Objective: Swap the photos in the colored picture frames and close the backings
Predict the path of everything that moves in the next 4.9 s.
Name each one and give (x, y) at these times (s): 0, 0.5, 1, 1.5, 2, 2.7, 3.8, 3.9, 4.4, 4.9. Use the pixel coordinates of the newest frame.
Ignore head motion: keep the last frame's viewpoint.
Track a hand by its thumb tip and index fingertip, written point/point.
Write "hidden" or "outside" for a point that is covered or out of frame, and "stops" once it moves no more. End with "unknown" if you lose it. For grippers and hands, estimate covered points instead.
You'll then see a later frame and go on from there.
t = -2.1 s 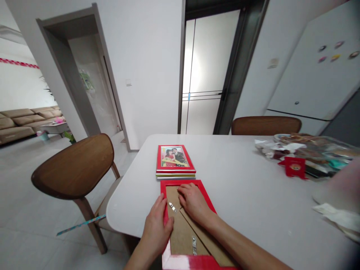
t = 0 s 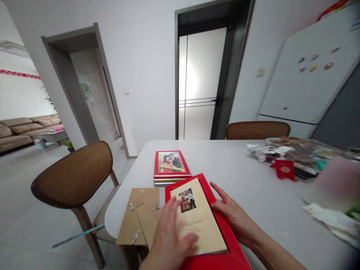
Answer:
brown backing board: (142, 218) (142, 218) (142, 218) (142, 218) (142, 218) (142, 218) (142, 218) (142, 218) (140, 214) (195, 218)
purple wedding photo with cream insert: (196, 218) (178, 200) (165, 220) (166, 219) (157, 194) (210, 212) (197, 219) (197, 219) (198, 218) hidden
left hand: (188, 233)/(178, 200) (180, 229)/(183, 202) (148, 236)/(147, 220) (162, 256)/(170, 224) (151, 210)/(152, 197) (184, 229)/(174, 206) (181, 264)/(177, 224) (175, 266)/(173, 224) (126, 242)/(129, 217) (200, 258)/(194, 226)
right hand: (208, 201)/(210, 184) (205, 197)/(206, 179) (216, 206)/(213, 197) (210, 208)/(206, 197) (183, 206)/(177, 202) (213, 197)/(204, 189) (205, 201)/(203, 202) (202, 200)/(200, 196) (143, 252)/(143, 225) (227, 250)/(209, 223)

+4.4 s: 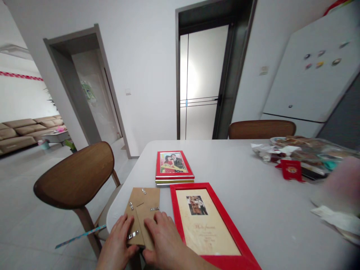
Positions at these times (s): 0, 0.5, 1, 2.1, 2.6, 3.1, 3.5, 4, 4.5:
red picture frame: (202, 222) (202, 222) (199, 222) (199, 222) (198, 223) (198, 225) (198, 224) (205, 215) (231, 192)
brown backing board: (142, 216) (198, 221) (199, 219) (196, 220) (196, 220) (196, 220) (196, 220) (207, 214) hidden
purple wedding photo with cream insert: (201, 221) hidden hidden hidden hidden hidden hidden hidden (231, 191)
left hand: (128, 244)/(131, 219) (204, 262)/(197, 228) (199, 256)/(198, 236) outside/(194, 246) outside/(193, 248) outside/(193, 250) outside/(195, 253) (217, 262)/(212, 246) (217, 205)/(197, 183)
right hand: (145, 255)/(145, 227) (232, 254)/(213, 226) (224, 242)/(212, 226) (210, 259)/(201, 258) (190, 216)/(182, 215) (187, 201)/(182, 201) (188, 186)/(188, 190) (230, 207)/(219, 204) unknown

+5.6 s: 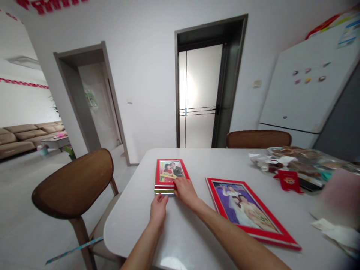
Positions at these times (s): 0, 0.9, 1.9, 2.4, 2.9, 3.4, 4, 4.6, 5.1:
red picture frame: (172, 172) (189, 240) (188, 244) (189, 245) (187, 244) (187, 243) (188, 244) (187, 242) (193, 239)
brown backing board: hidden (191, 234) (185, 242) (185, 242) (185, 242) (185, 242) (186, 239) (139, 230) (125, 226)
couple photo with white insert: (172, 171) hidden hidden hidden hidden hidden hidden (187, 238) (192, 236)
left hand: (163, 191)/(162, 189) outside/(217, 266) (168, 247)/(167, 222) (165, 244)/(164, 221) (164, 241)/(164, 220) (163, 242)/(163, 221) (166, 240)/(163, 220) (127, 221)/(127, 227) (159, 235)/(155, 215)
right hand: (175, 191)/(173, 183) (210, 221)/(202, 207) (202, 226)/(197, 227) (179, 208)/(177, 208) (168, 228)/(168, 230) (190, 266)/(178, 259) (194, 246)/(185, 229) (206, 230)/(202, 213) (209, 222)/(207, 200)

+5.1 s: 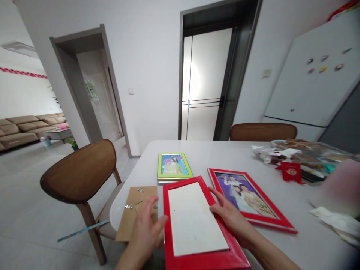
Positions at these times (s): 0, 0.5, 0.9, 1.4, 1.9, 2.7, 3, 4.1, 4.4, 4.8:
brown backing board: (137, 211) (137, 211) (137, 211) (137, 211) (137, 211) (137, 211) (137, 211) (140, 213) (141, 211) (165, 208)
couple photo with white insert: (194, 219) (182, 202) (160, 213) (161, 217) (161, 216) (203, 218) (198, 216) (192, 219) stops
left hand: (163, 218)/(158, 200) (200, 231)/(204, 210) (138, 225)/(134, 208) (140, 230)/(141, 217) (160, 247)/(170, 219) (172, 218)/(166, 202) (183, 249)/(181, 220) (148, 249)/(153, 215) (129, 237)/(133, 216) (162, 235)/(161, 212)
right hand: (211, 206)/(209, 188) (202, 200)/(203, 181) (213, 208)/(209, 193) (212, 213)/(209, 209) (177, 209)/(176, 197) (207, 198)/(201, 188) (203, 199)/(195, 190) (189, 203)/(187, 194) (143, 241)/(145, 215) (184, 232)/(173, 206)

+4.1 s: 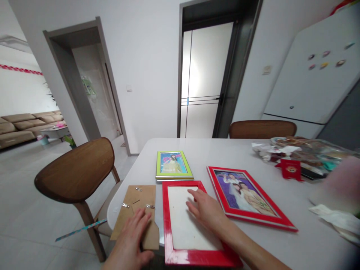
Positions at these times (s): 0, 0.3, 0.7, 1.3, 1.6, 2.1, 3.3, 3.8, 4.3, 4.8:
brown backing board: (137, 213) (139, 211) (163, 208) (192, 213) stops
left hand: (146, 249)/(151, 214) (127, 237)/(131, 215) (160, 235)/(159, 212) (186, 241)/(190, 227) (197, 269)/(189, 228) outside/(187, 228) outside/(187, 241) outside/(189, 241) outside/(189, 239) outside/(185, 248)
right hand: (188, 202)/(186, 192) (141, 242)/(143, 215) (183, 232)/(172, 206) (210, 234)/(202, 220) (212, 212)/(204, 207) (211, 209)/(204, 207) (185, 185)/(185, 186) (177, 207)/(177, 213) (175, 208)/(176, 214) (204, 245)/(192, 249)

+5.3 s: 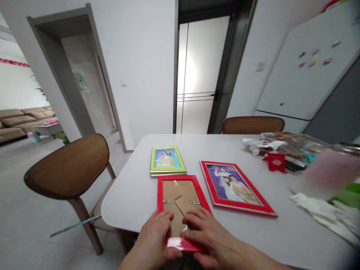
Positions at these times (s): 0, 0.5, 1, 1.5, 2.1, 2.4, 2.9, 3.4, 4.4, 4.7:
red picture frame: (182, 211) (191, 202) (225, 178) (237, 182) (232, 184) stops
brown backing board: (181, 205) (192, 200) hidden hidden hidden hidden hidden hidden hidden hidden
couple photo with white insert: hidden hidden (225, 177) (237, 181) (233, 183) stops
lime green picture frame: (167, 159) (167, 159) (167, 159) (167, 159) (166, 159) (166, 167) (181, 193) (181, 215) (178, 215) (177, 216)
left hand: (179, 260)/(175, 234) (194, 246)/(188, 232) (215, 192)/(197, 171) (221, 200)/(220, 185) (161, 175)/(160, 174) (157, 179)/(158, 177) (187, 228)/(185, 200) (166, 220)/(164, 199) (156, 217)/(158, 199) (156, 217)/(157, 199)
right hand: (199, 263)/(182, 243) (221, 203)/(212, 195) (237, 184)/(229, 181) (248, 182)/(244, 180) (174, 176)/(171, 166) (170, 185)/(167, 180) (196, 178)/(192, 168) (200, 213)/(196, 193) (173, 186)/(172, 188) (170, 187)/(167, 186)

